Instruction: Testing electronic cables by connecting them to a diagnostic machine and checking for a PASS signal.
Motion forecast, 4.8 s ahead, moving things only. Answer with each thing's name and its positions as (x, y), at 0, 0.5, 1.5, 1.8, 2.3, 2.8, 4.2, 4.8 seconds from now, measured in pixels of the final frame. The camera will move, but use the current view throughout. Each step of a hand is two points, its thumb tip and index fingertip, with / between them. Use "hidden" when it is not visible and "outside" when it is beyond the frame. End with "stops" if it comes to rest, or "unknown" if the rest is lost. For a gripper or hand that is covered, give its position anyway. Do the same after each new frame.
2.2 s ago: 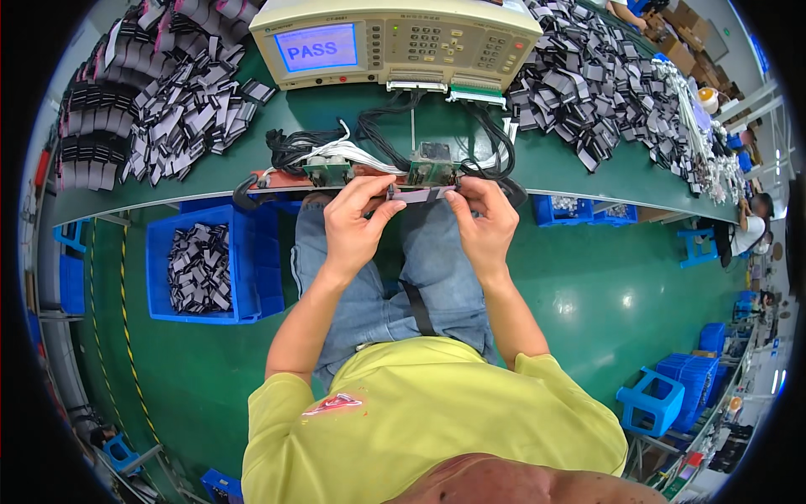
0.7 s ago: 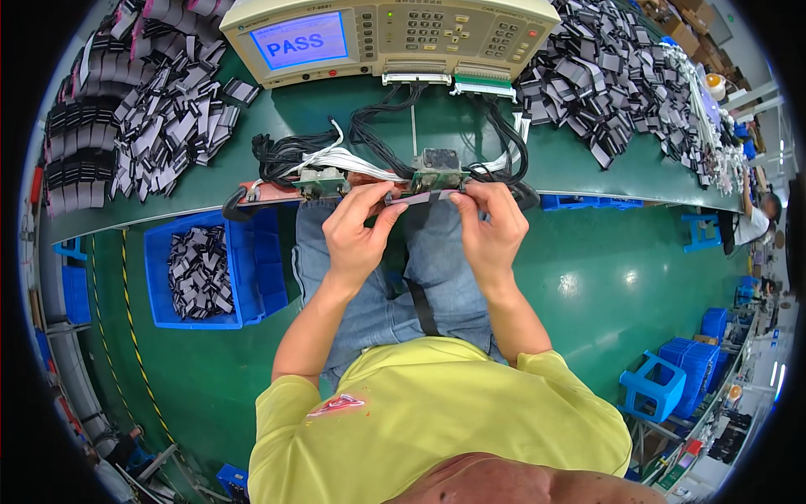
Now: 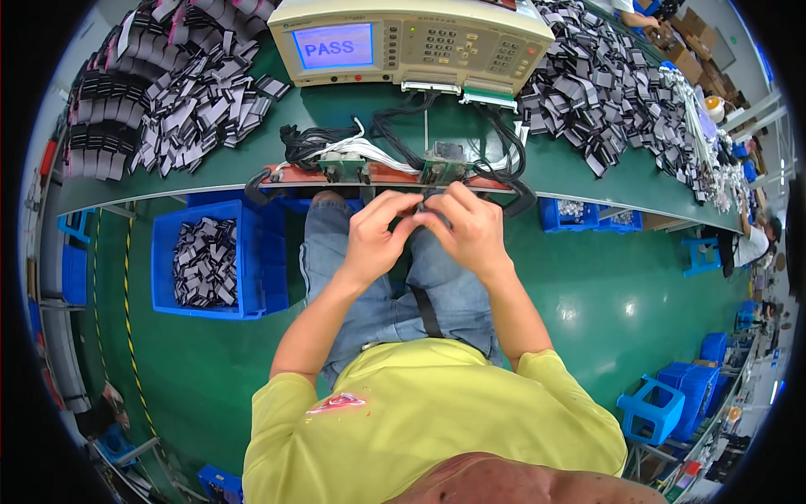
gray ribbon cable with black connectors: (421, 212) (425, 185) (436, 192) (438, 191) (431, 188) (429, 185) hidden hidden
gray ribbon cable with black connectors: hidden hidden hidden hidden (300, 108) (300, 106) (262, 125) (448, 241)
left hand: (417, 217)/(418, 197) (421, 192)/(417, 175) (241, 107)/(228, 106) (239, 106)/(231, 105) (287, 112)/(292, 108) (286, 112)/(291, 107) (253, 137)/(259, 127) (411, 250)/(421, 219)
right hand: (420, 214)/(433, 203) (429, 185)/(438, 185) (450, 195)/(464, 185) (453, 197)/(463, 187) (427, 205)/(442, 200) (425, 200)/(442, 204) (548, 221)/(555, 213) (456, 239)/(456, 226)

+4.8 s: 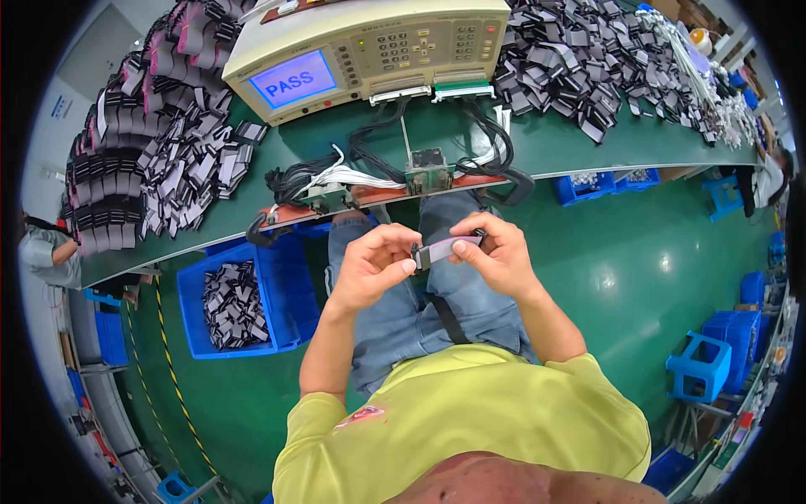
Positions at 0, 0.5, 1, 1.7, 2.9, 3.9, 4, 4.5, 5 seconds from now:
gray ribbon cable with black connectors: (447, 248) (438, 247) (434, 229) (423, 210) (417, 200) (411, 197) (409, 195) (409, 194) (413, 190)
left hand: (411, 265)/(414, 232) (416, 257)/(401, 242) (406, 244)/(396, 226) (406, 225)/(400, 203) (399, 221)/(388, 196) (413, 202)/(404, 194) (411, 202)/(402, 194) (407, 200)/(402, 190) (382, 196)/(376, 190)
right hand: (455, 245)/(452, 231) (453, 254)/(454, 244) (460, 232)/(465, 221) (448, 208)/(453, 191) (439, 197)/(455, 182) (415, 198)/(424, 197) (414, 197)/(423, 197) (411, 195)/(423, 199) (416, 198)/(435, 191)

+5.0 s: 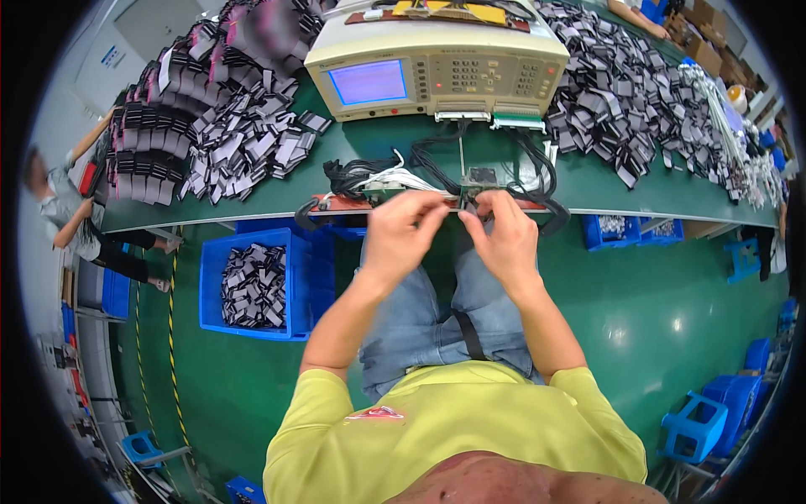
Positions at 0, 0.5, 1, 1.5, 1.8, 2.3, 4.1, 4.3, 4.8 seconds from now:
gray ribbon cable with black connectors: (463, 203) (473, 212) (472, 211) (466, 209) (470, 208) (463, 222) hidden hidden hidden
gray ribbon cable with black connectors: (314, 122) (320, 124) (294, 110) (331, 163) (332, 154) (323, 163) (450, 246) (467, 260) (464, 255)
left hand: (435, 203)/(431, 196) (324, 134)/(316, 126) (300, 123)/(293, 124) (334, 166)/(328, 164) (333, 169)/(325, 170) (320, 179)/(317, 180) (410, 254)/(425, 232) (433, 269)/(442, 246) (443, 263)/(438, 251)
right hand: (465, 211)/(483, 208) (476, 224)/(486, 209) (474, 225)/(484, 216) (464, 227)/(479, 227) (468, 226)/(483, 228) (460, 240)/(480, 246) (478, 255)/(475, 239) (474, 270)/(475, 254) (483, 267)/(488, 251)

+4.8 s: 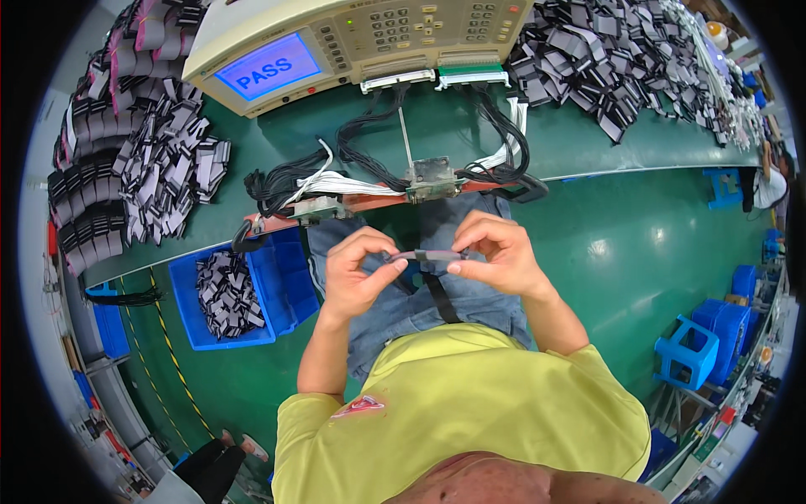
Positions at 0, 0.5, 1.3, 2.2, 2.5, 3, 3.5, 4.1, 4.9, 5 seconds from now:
gray ribbon cable with black connectors: (426, 256) (429, 216) (424, 208) (418, 216) (414, 203) (437, 197) (435, 202) (430, 210) (436, 213) (435, 215)
left hand: (404, 264)/(396, 253) (405, 234)/(393, 215) (401, 228)/(389, 211) (415, 227)/(405, 213) (412, 217)/(402, 198) (427, 205)/(417, 197) (322, 179)/(311, 180) (260, 138)/(257, 134) (215, 165)/(202, 165) (209, 165)/(203, 167)
right hand: (450, 266)/(453, 248) (452, 213)/(469, 200) (449, 204)/(467, 196) (416, 229)/(427, 222) (417, 211)/(427, 208) (430, 197)/(447, 202) (448, 203)/(457, 198) (449, 215)/(457, 210) (454, 223)/(459, 218) (447, 226)/(451, 216)

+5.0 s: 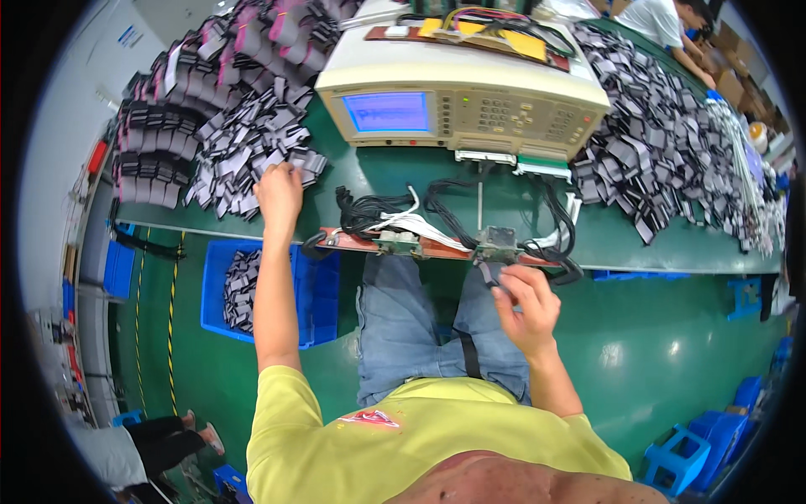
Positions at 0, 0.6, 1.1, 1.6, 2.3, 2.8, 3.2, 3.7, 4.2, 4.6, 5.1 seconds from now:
gray ribbon cable with black connectors: (489, 275) (469, 263) (687, 222) hidden hidden hidden hidden hidden hidden hidden hidden
gray ribbon cable with black connectors: (305, 164) (316, 175) (313, 172) (412, 276) (478, 315) (481, 310) (470, 313) (477, 316) (480, 305) (483, 279) (479, 267)
left hand: (294, 171)/(287, 171) (320, 180)/(320, 184) (315, 180)/(317, 182) (391, 265)/(396, 264) (471, 322)/(471, 310) (477, 327)/(469, 308) (471, 318)/(470, 304) (457, 326)/(461, 305) (462, 310)/(448, 300) (461, 289)/(458, 267) (457, 277)/(451, 256)
right hand: (496, 286)/(502, 278) (459, 297)/(476, 304) (676, 224)/(679, 235) (540, 296)/(553, 271) (487, 323)/(486, 288) (479, 323)/(484, 287) (469, 332)/(474, 294) (491, 323)/(497, 309) (492, 316)/(509, 309) (502, 282)/(518, 270) (502, 271)/(517, 264)

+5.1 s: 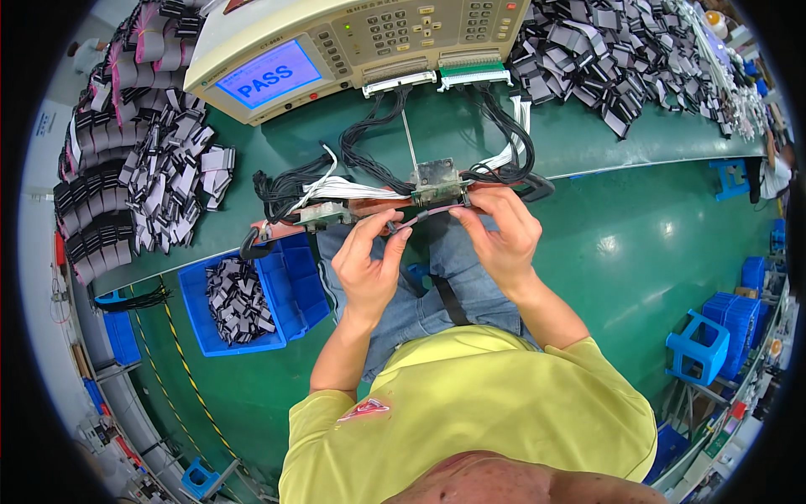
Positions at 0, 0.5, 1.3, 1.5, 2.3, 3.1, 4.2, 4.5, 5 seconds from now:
gray ribbon cable with black connectors: (428, 212) (427, 206) (422, 244) (421, 221) (416, 209) (421, 208) (434, 215) (435, 214) hidden
gray ribbon cable with black connectors: hidden hidden hidden hidden hidden hidden (171, 143) (253, 158) (264, 147)
left hand: (407, 229)/(392, 209) (407, 227)/(392, 208) (423, 246)/(420, 233) (423, 229)/(414, 218) (417, 217)/(409, 208) (376, 220)/(366, 212) (169, 148)/(169, 138) (238, 167)/(242, 158) (255, 170)/(255, 166)
right hand: (456, 208)/(471, 197) (457, 198)/(473, 189) (419, 251)/(438, 239) (417, 234)/(433, 227) (417, 216)/(431, 211) (422, 216)/(443, 209) (434, 227)/(439, 213) (434, 227)/(441, 210) (427, 251)/(451, 258)

